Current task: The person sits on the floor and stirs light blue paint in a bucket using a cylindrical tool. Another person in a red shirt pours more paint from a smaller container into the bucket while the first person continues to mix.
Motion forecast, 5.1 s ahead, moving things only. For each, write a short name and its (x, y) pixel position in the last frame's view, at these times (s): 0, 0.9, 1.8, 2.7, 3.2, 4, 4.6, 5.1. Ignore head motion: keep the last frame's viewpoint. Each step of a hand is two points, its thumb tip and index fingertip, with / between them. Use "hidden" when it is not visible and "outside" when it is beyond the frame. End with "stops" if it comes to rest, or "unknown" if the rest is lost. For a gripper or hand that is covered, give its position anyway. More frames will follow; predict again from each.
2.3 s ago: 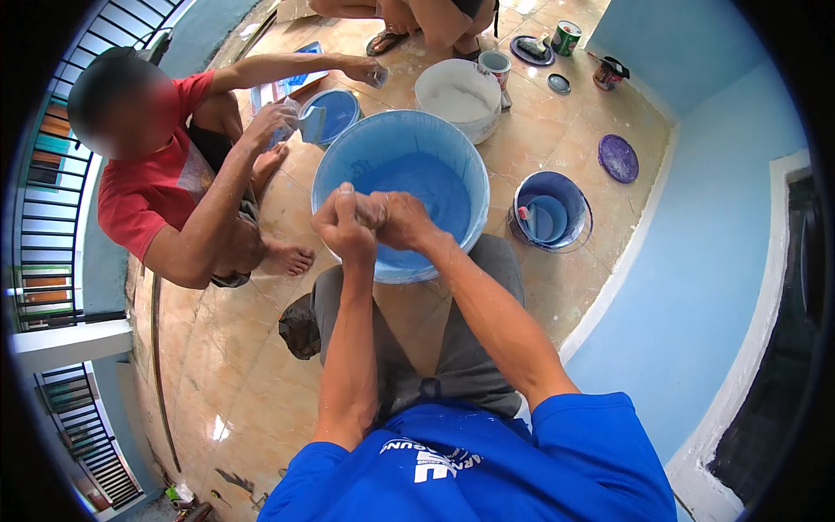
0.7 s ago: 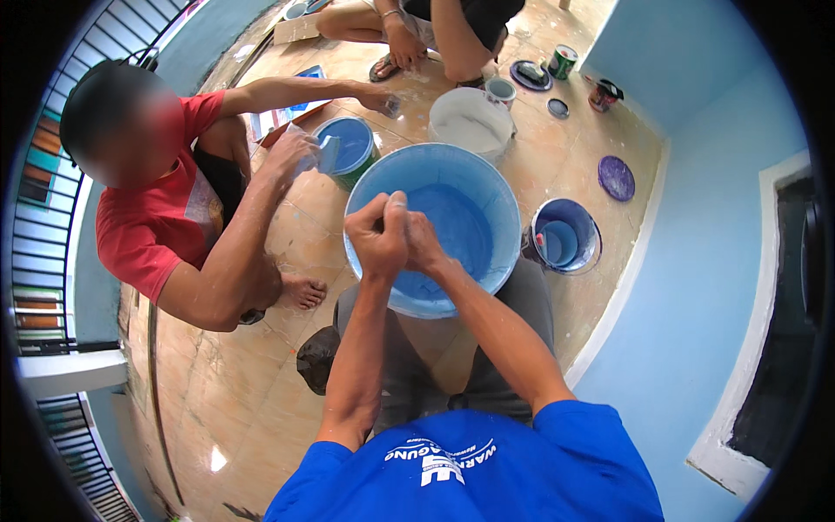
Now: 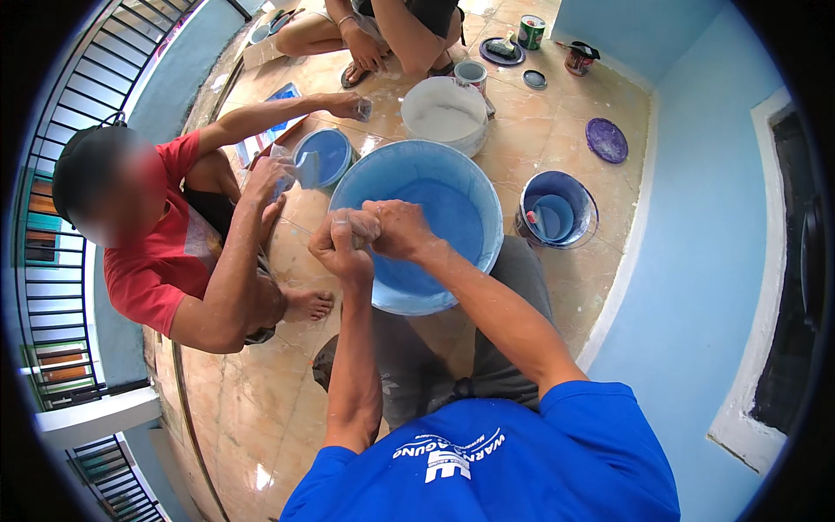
cylindrical stirring stick: (361, 226) (369, 224) (405, 205) (386, 226) (390, 259) (357, 248) (386, 273) (400, 246)
left hand: (340, 208)/(360, 233) (353, 197)/(367, 227) (392, 183)/(395, 213) (366, 208)/(382, 234) (370, 241)/(384, 268) (340, 237)/(356, 255) (365, 258)/(386, 283) (382, 227)/(396, 254)
right hand: (371, 235)/(369, 221) (361, 245)/(363, 236) (391, 214)/(394, 206) (393, 236)/(395, 230) (391, 263)/(394, 256) (356, 252)/(358, 244) (403, 283)/(403, 275) (404, 251)/(405, 244)

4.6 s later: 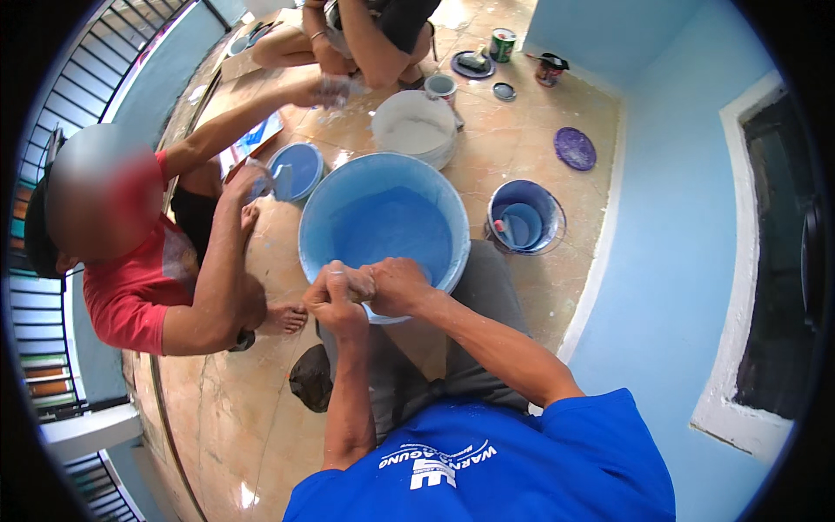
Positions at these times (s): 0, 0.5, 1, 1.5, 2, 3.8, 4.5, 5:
cylindrical stirring stick: (356, 283) (370, 256) (338, 266) (345, 269) (329, 284) (363, 288) (328, 246) (360, 268)
left hand: (336, 268)/(356, 291) (351, 237)/(365, 264) (317, 253)/(333, 275) (323, 255)/(346, 277) (306, 270)/(328, 291) (343, 272)/(352, 301) (307, 231)/(319, 255) (343, 247)/(355, 279)
right hand: (374, 293)/(373, 285) (374, 262)/(375, 255) (342, 274)/(340, 266) (356, 273)/(356, 264) (338, 290)/(340, 282) (350, 302)/(357, 292) (328, 254)/(332, 246) (363, 293)/(366, 284)

